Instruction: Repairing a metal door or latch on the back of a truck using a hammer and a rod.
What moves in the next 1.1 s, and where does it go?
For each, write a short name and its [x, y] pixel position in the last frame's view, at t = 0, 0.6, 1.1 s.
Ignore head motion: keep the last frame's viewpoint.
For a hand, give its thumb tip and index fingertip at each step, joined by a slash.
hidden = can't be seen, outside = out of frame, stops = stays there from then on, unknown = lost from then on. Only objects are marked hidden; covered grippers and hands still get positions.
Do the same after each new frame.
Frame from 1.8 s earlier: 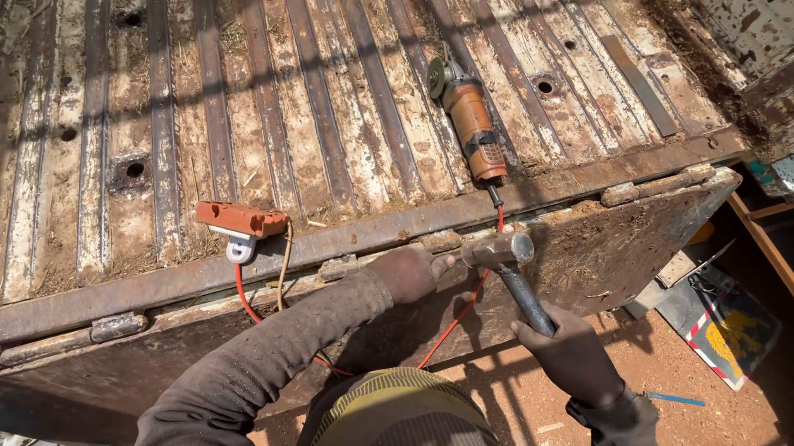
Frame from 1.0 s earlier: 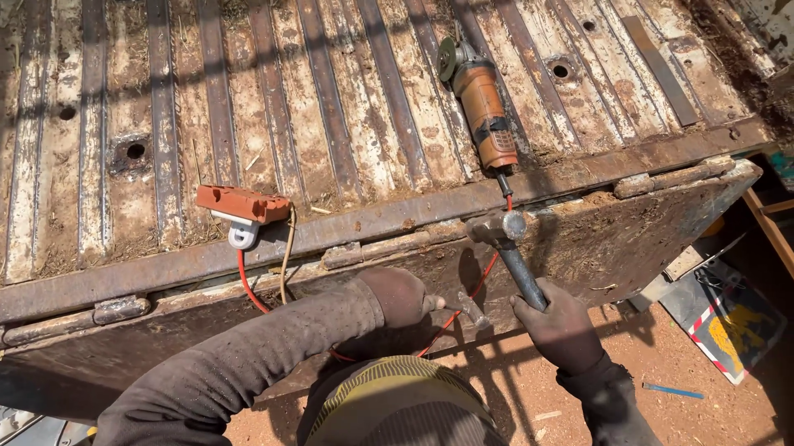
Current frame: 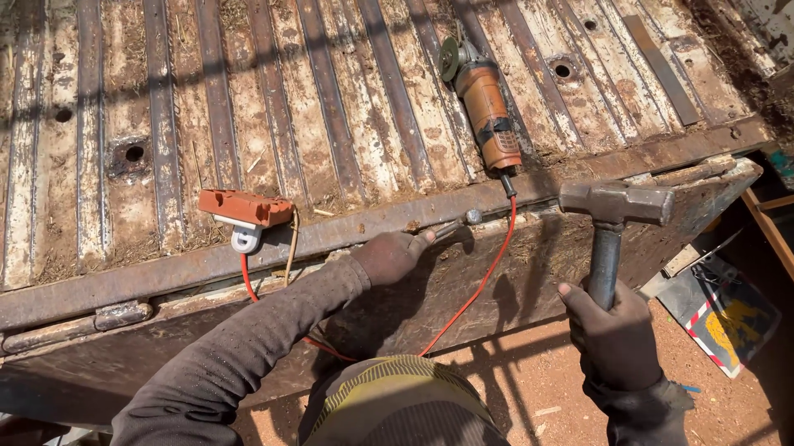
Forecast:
large club hammer: [609, 232] [713, 244] [625, 233]
small metal-handled hammer: [452, 228] [445, 227] [426, 231]
left hand: [428, 232]/[405, 263] [422, 235]/[401, 261] [402, 236]/[374, 268]
right hand: [559, 292]/[570, 298] [587, 275]/[597, 298] [560, 289]/[574, 309]

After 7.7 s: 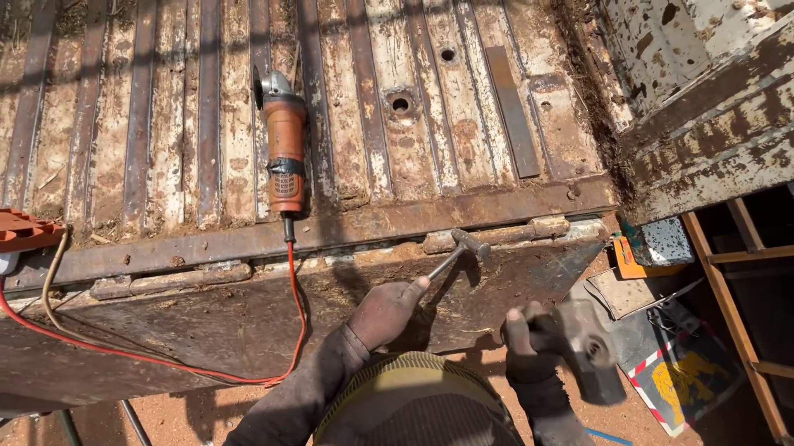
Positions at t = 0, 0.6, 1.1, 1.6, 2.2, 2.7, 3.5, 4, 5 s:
large club hammer: [573, 347] [606, 327] [649, 340] [638, 378] [660, 357] [656, 349] [648, 333] [608, 288] [608, 309]
left hand: [423, 284]/[408, 314] [427, 277]/[416, 308] [428, 278]/[418, 314] [426, 277]/[419, 311] [424, 274]/[418, 311] [428, 276]/[420, 312] [424, 274]/[415, 307] [422, 273]/[414, 305] [427, 270]/[422, 301]
right hand: [545, 315]/[550, 327] [549, 349]/[560, 371] [573, 347]/[583, 362] [547, 296]/[552, 310] [705, 373]/[707, 387] unknown

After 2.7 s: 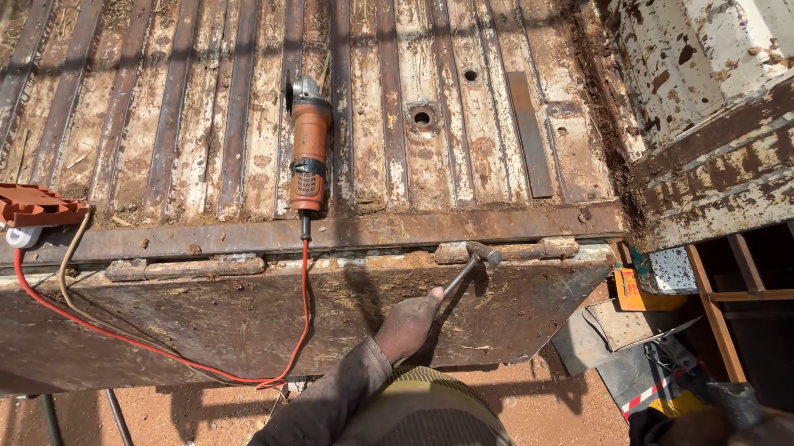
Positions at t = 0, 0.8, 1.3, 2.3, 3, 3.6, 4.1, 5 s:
large club hammer: [660, 390] [655, 371] [616, 323] [614, 343] [687, 419] [690, 363] [515, 294] [691, 341]
small metal-handled hammer: [464, 273] [460, 270] [459, 268] [462, 264] [472, 272] [471, 273] [446, 276] [450, 272]
left hand: [437, 291]/[425, 326] [432, 289]/[420, 321] [431, 287]/[419, 319] [437, 285]/[428, 315] [449, 295]/[441, 328] [450, 296]/[443, 328] [434, 301]/[428, 332] [426, 287]/[418, 323]

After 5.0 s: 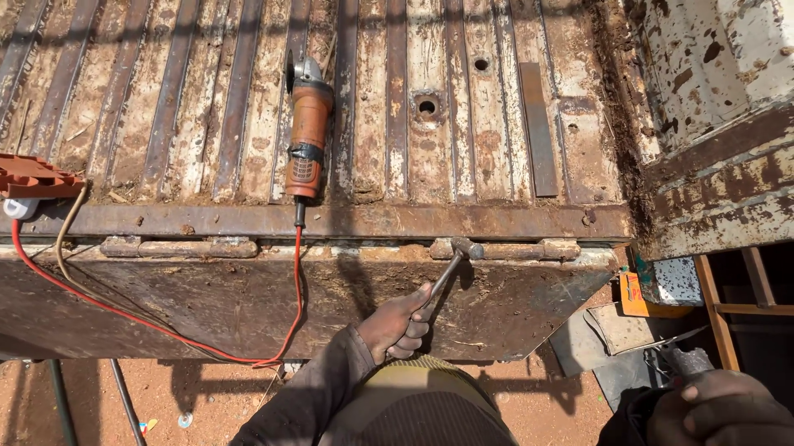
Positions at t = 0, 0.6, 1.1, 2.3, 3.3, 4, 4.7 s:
large club hammer: [690, 364] [575, 349] [591, 389] hidden [601, 380] [520, 345] [491, 305]
left hand: [423, 283]/[412, 318] [426, 293]/[415, 325] [435, 287]/[423, 323] [420, 272]/[401, 305] [426, 272]/[405, 303] [424, 274]/[406, 306] [414, 278]/[397, 311]
right hand: [656, 390]/[643, 406] [526, 362]/[534, 383] [622, 383]/[617, 405] [571, 388]/[574, 411] [616, 396]/[599, 412] [495, 374]/[500, 374] [483, 340]/[493, 358]

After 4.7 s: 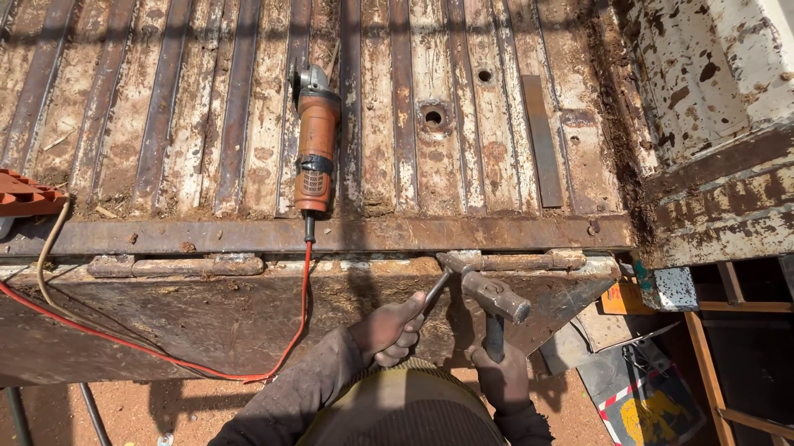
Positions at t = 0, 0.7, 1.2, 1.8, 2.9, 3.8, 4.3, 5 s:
large club hammer: [495, 312] [520, 361] [516, 356] [513, 354] [563, 297] [535, 272] [696, 305] [519, 287]
small metal-handled hammer: [440, 282] [461, 273] [453, 269] [453, 272] [457, 261] [462, 259] [438, 264] [441, 255]
left hand: [418, 292]/[403, 326] [435, 309]/[430, 300] [425, 299]/[424, 280] [420, 289]/[412, 313] [424, 277]/[420, 292] [428, 277]/[421, 292] [407, 282]/[404, 298] [410, 278]/[404, 291]
right hand: [489, 348]/[500, 365] [501, 385]/[509, 395] [497, 379]/[512, 396] [497, 379]/[514, 394] [548, 350]/[571, 372] [551, 318]/[550, 342] [679, 356]/[632, 363] [531, 332]/[531, 351]

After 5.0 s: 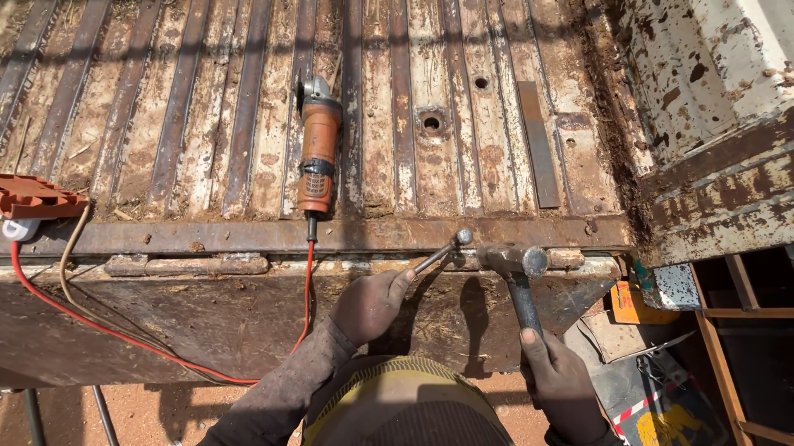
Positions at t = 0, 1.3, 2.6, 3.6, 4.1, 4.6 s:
large club hammer: [519, 285] [570, 293] [548, 386] [619, 390] [675, 392] outside
small metal-handled hammer: [440, 254] [438, 266] [521, 273] [545, 266] [548, 279] [546, 272]
left hand: [409, 276]/[404, 289] [401, 285]/[389, 306] [486, 288]/[472, 294] [515, 278]/[492, 272] [517, 288]/[492, 281] [512, 284]/[485, 281]
right hand: [530, 329]/[531, 349] [578, 342]/[561, 374] [543, 430]/outside unknown

